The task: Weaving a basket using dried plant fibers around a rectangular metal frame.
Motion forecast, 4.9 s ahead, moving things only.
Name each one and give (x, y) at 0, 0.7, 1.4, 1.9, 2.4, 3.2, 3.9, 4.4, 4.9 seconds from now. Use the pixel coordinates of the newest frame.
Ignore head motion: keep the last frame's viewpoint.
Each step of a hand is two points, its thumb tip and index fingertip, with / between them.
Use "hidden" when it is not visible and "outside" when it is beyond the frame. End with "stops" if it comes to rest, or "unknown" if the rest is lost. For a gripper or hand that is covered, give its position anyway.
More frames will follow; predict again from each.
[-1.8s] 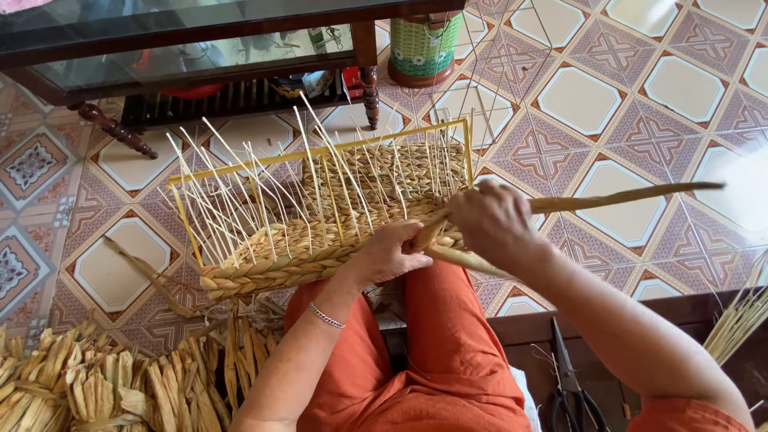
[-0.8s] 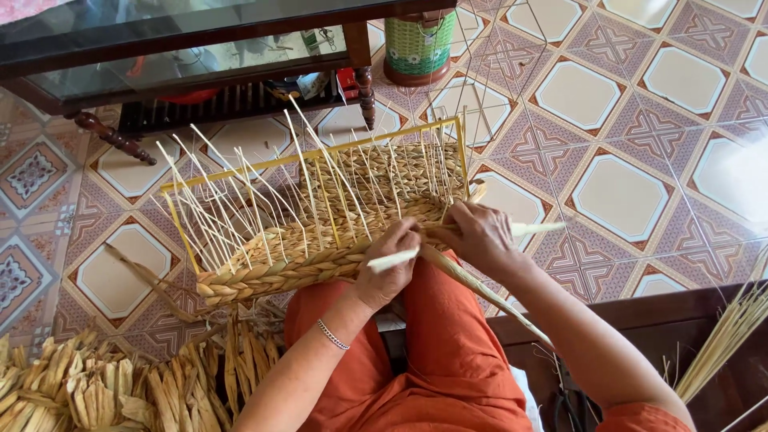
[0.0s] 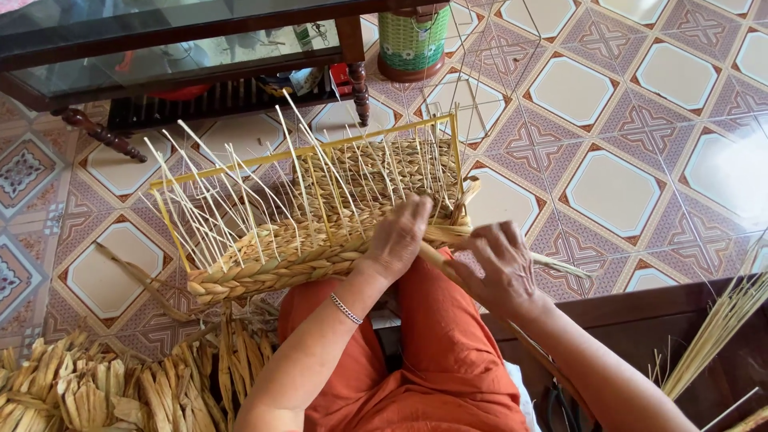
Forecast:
long dried fiber weaving strands: (468, 254) (521, 230) (475, 168) (494, 171) (483, 177) (501, 196) (500, 248) (496, 247) (530, 219)
left hand: (423, 215)/(420, 208) (431, 242)/(434, 223) (427, 237)/(427, 222) (428, 231)/(429, 223) (439, 244)/(436, 227) (427, 236)/(431, 220) (424, 222)/(415, 223) (422, 215)/(426, 188) (436, 238)/(452, 229)
right hand: (444, 262)/(459, 243) (466, 231)/(478, 233) (437, 241)/(443, 232) (438, 238)/(435, 230) (437, 224)/(441, 207) (467, 223)/(469, 224) (444, 238)/(455, 241) (459, 262)/(458, 265) (468, 226)/(475, 225)

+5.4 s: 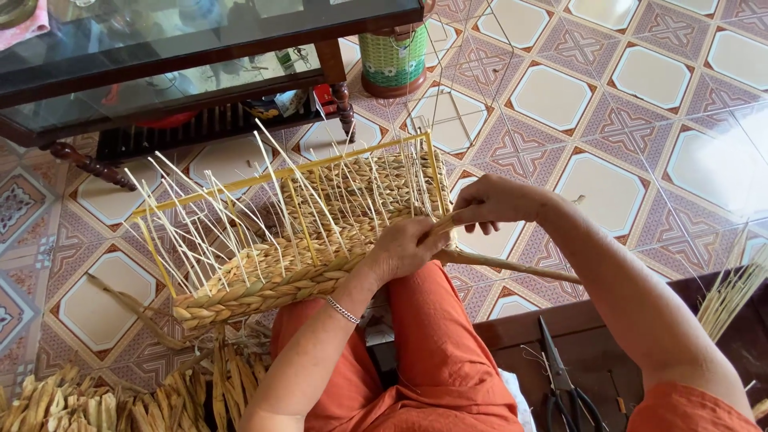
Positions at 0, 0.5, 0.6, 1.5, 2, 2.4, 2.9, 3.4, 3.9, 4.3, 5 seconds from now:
long dried fiber weaving strands: (480, 218) (466, 221) (463, 229) (441, 237) (414, 225) (405, 218) (422, 216) (441, 207) (439, 205) (457, 229) (439, 225)
left hand: (446, 239)/(451, 233) (456, 252)/(431, 243) (458, 252)/(432, 240) (396, 209)/(423, 236) (434, 246)/(430, 228) (423, 226)/(415, 227) (428, 214)/(418, 182) (437, 224)/(435, 213) (452, 221)/(439, 231) (447, 213)/(430, 224) (420, 229)/(417, 222)
right hand: (456, 218)/(461, 223) (451, 213)/(456, 211) (452, 212)/(456, 215) (448, 228)/(461, 230) (439, 233)/(457, 233) (430, 240)/(452, 234) (471, 263)/(478, 239) (455, 209)/(465, 197) (453, 205)/(442, 192) (478, 201)/(468, 213) (503, 200)/(505, 195)

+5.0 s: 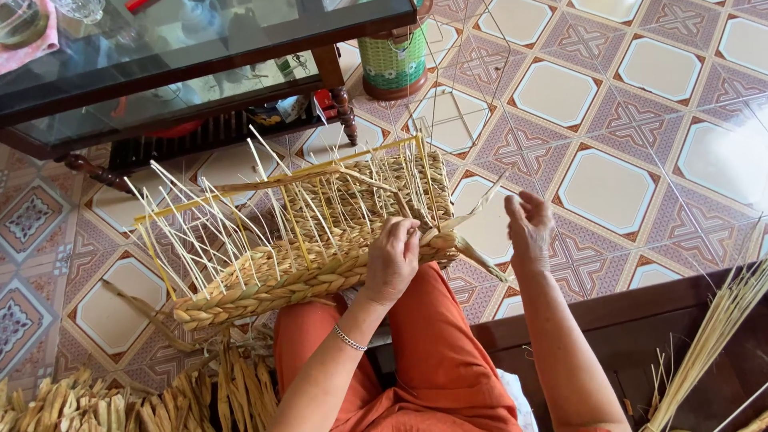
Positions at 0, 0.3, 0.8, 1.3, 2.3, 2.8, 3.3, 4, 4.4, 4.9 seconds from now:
partly woven basket with yellow metal frame: (296, 235) (298, 235) (298, 234) (298, 235) (296, 237) (300, 236) (300, 234) (294, 235) (274, 253) (328, 225)
long dried fiber weaving strands: (438, 228) (437, 214) (445, 213) (479, 173) (479, 210) (484, 229) (496, 222) (433, 241) (359, 287) (327, 379)
left hand: (420, 232)/(416, 225) (421, 223)/(408, 213) (415, 228)/(413, 221) (436, 217)/(429, 201) (450, 226)/(439, 235) (449, 224)/(435, 235) (447, 218)/(432, 238) (394, 241)/(384, 263) (293, 294)/(284, 307) (247, 340)/(242, 344)
right hand: (503, 201)/(505, 197) (440, 194)/(432, 188) (452, 197)/(450, 191) (470, 172)/(467, 157) (498, 196)/(491, 199) (525, 218)/(511, 217) (482, 219)/(484, 213) (450, 217)/(446, 230) (401, 219)/(392, 224) (449, 237)/(454, 216)

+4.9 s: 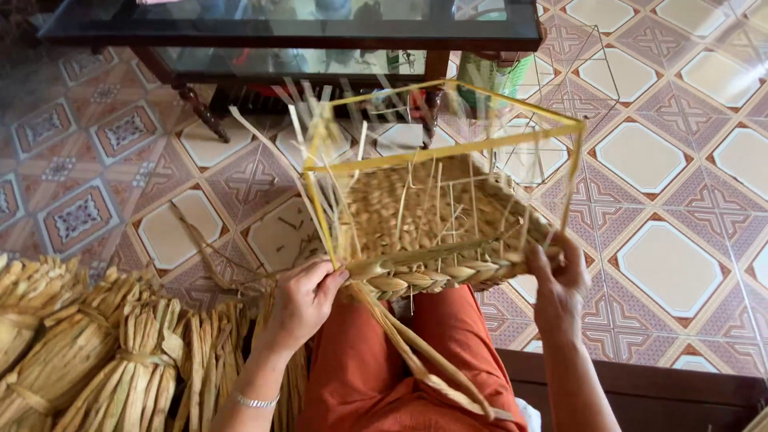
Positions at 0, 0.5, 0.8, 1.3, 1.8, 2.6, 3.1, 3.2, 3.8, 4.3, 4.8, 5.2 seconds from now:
partly woven basket with yellow metal frame: (434, 202) (427, 231) (443, 237) (444, 244) (446, 243) (442, 241) (452, 237) (451, 238) (458, 235) (462, 230) (456, 230) (455, 226)
long dried fiber weaving strands: (402, 326) (383, 336) (399, 339) (403, 316) (402, 311) (396, 338) (399, 333) (401, 336) (408, 347) (492, 301) (459, 286) (434, 308)
left hand: (346, 271)/(340, 272) (342, 269)/(341, 252) (378, 284)/(375, 273) (368, 283)/(371, 271) (372, 291)/(373, 283) (382, 293)/(380, 285) (377, 284)/(369, 285) (381, 279)/(374, 282) (396, 273)/(404, 269) (394, 283)/(420, 273) (411, 295)/(405, 283) (395, 296)/(387, 298)
right hand: (532, 249)/(541, 233) (499, 292)/(513, 282) (401, 305)/(399, 294) (383, 285)/(383, 279) (392, 287)/(385, 275) (386, 297)/(381, 281) (411, 288)/(430, 290) (415, 295)/(433, 300) (383, 343)/(400, 329) (442, 300)/(451, 298) (448, 277)/(457, 284) (422, 288)/(442, 284)

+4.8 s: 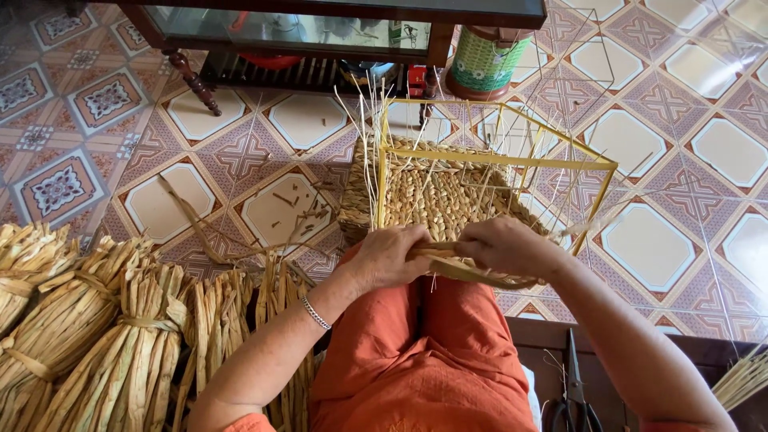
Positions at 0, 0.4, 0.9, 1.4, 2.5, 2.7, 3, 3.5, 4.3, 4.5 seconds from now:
long dried fiber weaving strands: (474, 254) (452, 276) (454, 283) (451, 297) (471, 258) (470, 264) (464, 262) (457, 274) (461, 285) (460, 283)
left hand: (426, 264)/(418, 253) (413, 265)/(406, 267) (426, 251)/(416, 245) (428, 239)/(415, 242) (437, 265)/(434, 258) (452, 274)/(433, 263) (447, 250)/(443, 238) (438, 234)/(423, 237) (449, 248)/(442, 240) (445, 248)/(437, 243)
right hand: (463, 246)/(471, 253) (438, 257)/(457, 253) (448, 257)/(463, 251) (449, 276)/(455, 271) (471, 237)/(475, 234) (473, 231)/(486, 241) (472, 248)/(481, 250) (460, 257)/(479, 264) (441, 214)/(440, 209) (447, 212)/(448, 209)

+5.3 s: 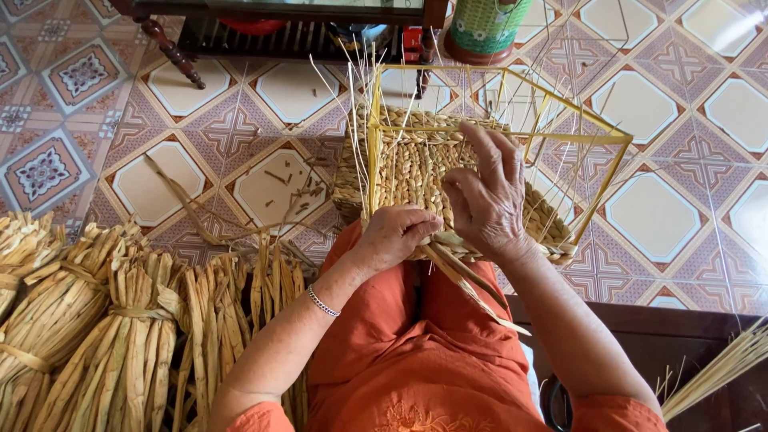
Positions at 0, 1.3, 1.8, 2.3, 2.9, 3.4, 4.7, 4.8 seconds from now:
long dried fiber weaving strands: (460, 271) (456, 271) (461, 272) (460, 270) (467, 266) (468, 272) (467, 248) (465, 250)
left hand: (441, 227)/(439, 226) (437, 233)/(427, 235) (439, 233)/(431, 234) (423, 225)/(416, 228) (437, 223)/(425, 228) (445, 226)/(454, 217) (445, 229)/(442, 228) (446, 223)/(440, 224)
right hand: (446, 183)/(453, 179) (434, 175)/(453, 173) (443, 165)/(456, 158) (466, 244)/(475, 230) (481, 262)/(482, 260) (467, 292)/(471, 261) (467, 243)/(488, 247) (472, 252)/(488, 254)

